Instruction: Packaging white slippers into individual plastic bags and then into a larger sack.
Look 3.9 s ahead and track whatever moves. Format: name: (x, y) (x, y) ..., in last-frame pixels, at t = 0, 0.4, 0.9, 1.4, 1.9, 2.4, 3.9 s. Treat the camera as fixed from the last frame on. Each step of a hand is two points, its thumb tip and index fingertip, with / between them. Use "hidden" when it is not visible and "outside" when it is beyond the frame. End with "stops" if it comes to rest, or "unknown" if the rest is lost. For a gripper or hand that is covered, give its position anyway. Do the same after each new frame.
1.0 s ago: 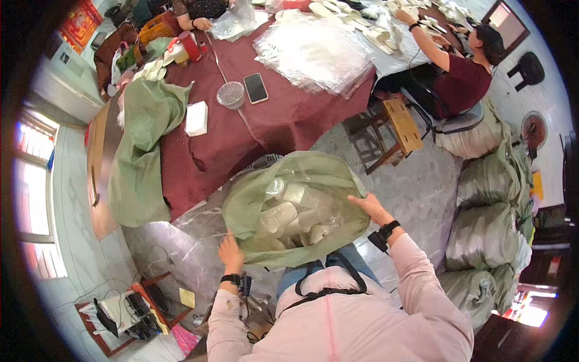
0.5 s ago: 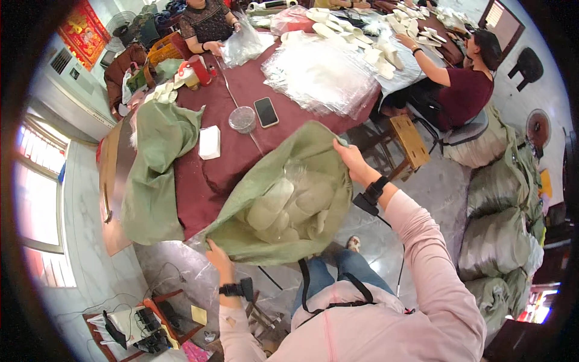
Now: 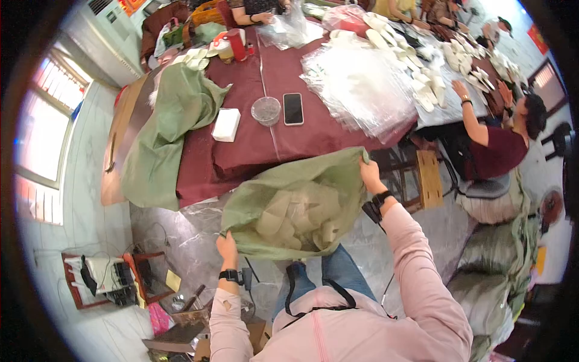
green woven sack of bagged slippers: (293, 208) (302, 213) (296, 200) (313, 205) stops
left hand: (228, 231)/(227, 231) (251, 235)/(252, 221) (204, 180)/(203, 181) (207, 173)/(210, 172) (255, 152)/(253, 151) (305, 201)/(298, 199) (334, 240)/(334, 237)
right hand: (359, 157)/(358, 163) (371, 160)/(366, 167) (360, 160)/(363, 163) (348, 242)/(355, 240) (365, 275)/(363, 277) (388, 291)/(387, 292) (544, 118)/(555, 143)

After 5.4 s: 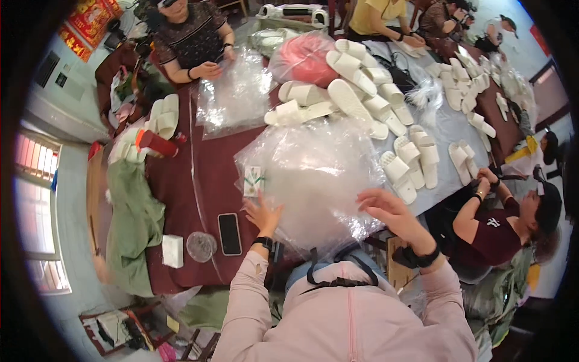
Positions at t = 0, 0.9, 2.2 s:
left hand: (281, 206)/(259, 192) (263, 184)/(248, 182) (319, 231)/(322, 216)
right hand: (370, 217)/(363, 199) (347, 175)/(350, 168) (358, 215)/(367, 198)

